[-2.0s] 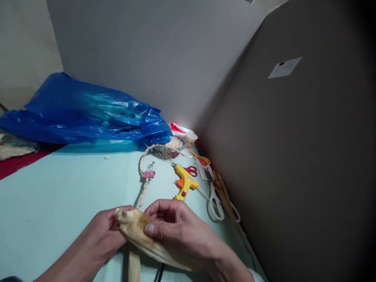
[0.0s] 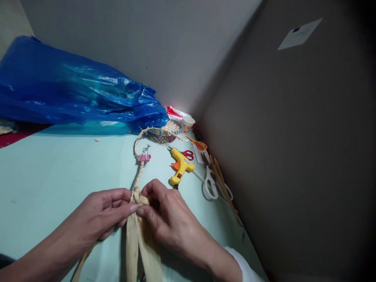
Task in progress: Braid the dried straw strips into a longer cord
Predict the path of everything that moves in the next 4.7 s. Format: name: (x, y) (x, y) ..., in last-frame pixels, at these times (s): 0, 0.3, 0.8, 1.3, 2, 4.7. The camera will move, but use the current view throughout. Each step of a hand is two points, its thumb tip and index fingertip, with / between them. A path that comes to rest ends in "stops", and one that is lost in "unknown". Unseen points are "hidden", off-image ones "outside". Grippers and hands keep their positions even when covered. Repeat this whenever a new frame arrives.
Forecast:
wide dried husk strip: (148, 239) (145, 240) (216, 223) (300, 107) hidden hidden
left hand: (144, 207)/(132, 213) (143, 213)/(133, 212) (142, 204)/(129, 212) (143, 207)/(129, 212) (145, 206)/(134, 206) (141, 207)/(136, 202)
right hand: (138, 212)/(143, 206) (130, 208)/(143, 213) (231, 165)/(224, 178) (297, 118)/(272, 133) (135, 206)/(140, 207) unknown

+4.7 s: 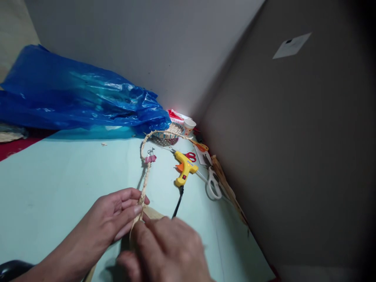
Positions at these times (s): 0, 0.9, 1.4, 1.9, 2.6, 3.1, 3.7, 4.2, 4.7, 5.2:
left hand: (153, 207)/(145, 202) (144, 205)/(144, 193) (133, 215)/(128, 238) (139, 233)/(147, 234) (160, 204)/(154, 199) (157, 205)/(152, 210) (155, 209)/(153, 206) (151, 208)/(143, 188) (140, 207)/(140, 192) (141, 209)/(137, 224)

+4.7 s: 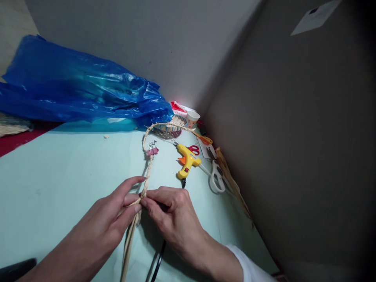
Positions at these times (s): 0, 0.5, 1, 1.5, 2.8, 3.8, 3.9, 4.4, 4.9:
braided straw cord with loose strands: (148, 174) (150, 173) (150, 173) (151, 173) (146, 181) (133, 177) (134, 175) (131, 175) (121, 166)
pink binder clip: (153, 151) (153, 151) (153, 151) (153, 151) (153, 151) (147, 153) (147, 151) (145, 152) (144, 148)
left hand: (142, 198)/(142, 184) (142, 200)/(139, 215) (142, 206)/(144, 226) (146, 208)/(140, 223) (155, 212)/(151, 207) (130, 205)/(125, 211) (125, 200)/(122, 208) (119, 199)/(109, 216) (103, 182)/(90, 200)
right hand: (143, 202)/(152, 221) (148, 198)/(147, 218) (143, 194)/(141, 215) (146, 199)/(143, 218) unknown

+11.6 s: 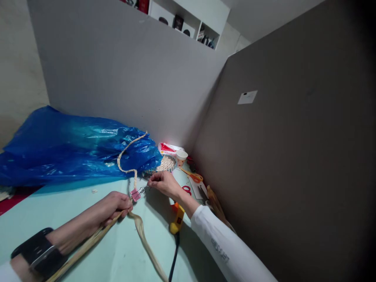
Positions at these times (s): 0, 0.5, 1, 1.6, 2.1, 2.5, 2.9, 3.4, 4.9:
braided straw cord with loose strands: (135, 175) (134, 174) (134, 176) (135, 178) (129, 182) (130, 183) (130, 184) (130, 185) (132, 186)
pink binder clip: (136, 195) (136, 194) (136, 195) (137, 201) (141, 204) stops
left hand: (137, 203)/(127, 210) (137, 197)/(127, 211) (138, 199)/(131, 210) (140, 206)/(130, 218) (136, 222)/(127, 225) (142, 228)/(136, 221) (139, 224)/(135, 227) (138, 228)/(130, 251) (148, 223)/(138, 234)
right hand: (151, 185)/(148, 187) (151, 192)/(146, 192) (144, 186)/(141, 187) (150, 195)/(148, 201) (139, 220)/(134, 220) (138, 219)/(136, 220) (139, 221)/(129, 234) (139, 225)/(130, 241) (144, 231)/(134, 245)

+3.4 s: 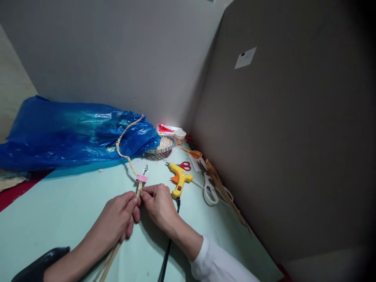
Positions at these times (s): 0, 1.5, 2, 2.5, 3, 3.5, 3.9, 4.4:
left hand: (142, 196)/(137, 213) (150, 191)/(143, 201) (147, 195)/(138, 203) (145, 197)/(141, 204) (144, 200)/(140, 201) (144, 205)/(142, 221) (141, 226)/(150, 221) (149, 194)/(145, 200)
right hand: (144, 195)/(137, 207) (148, 199)/(141, 210) (147, 214)/(141, 209) (147, 191)/(144, 199) (144, 196)/(139, 209) (145, 196)/(140, 208) (142, 199)/(135, 207) (143, 199)/(133, 207)

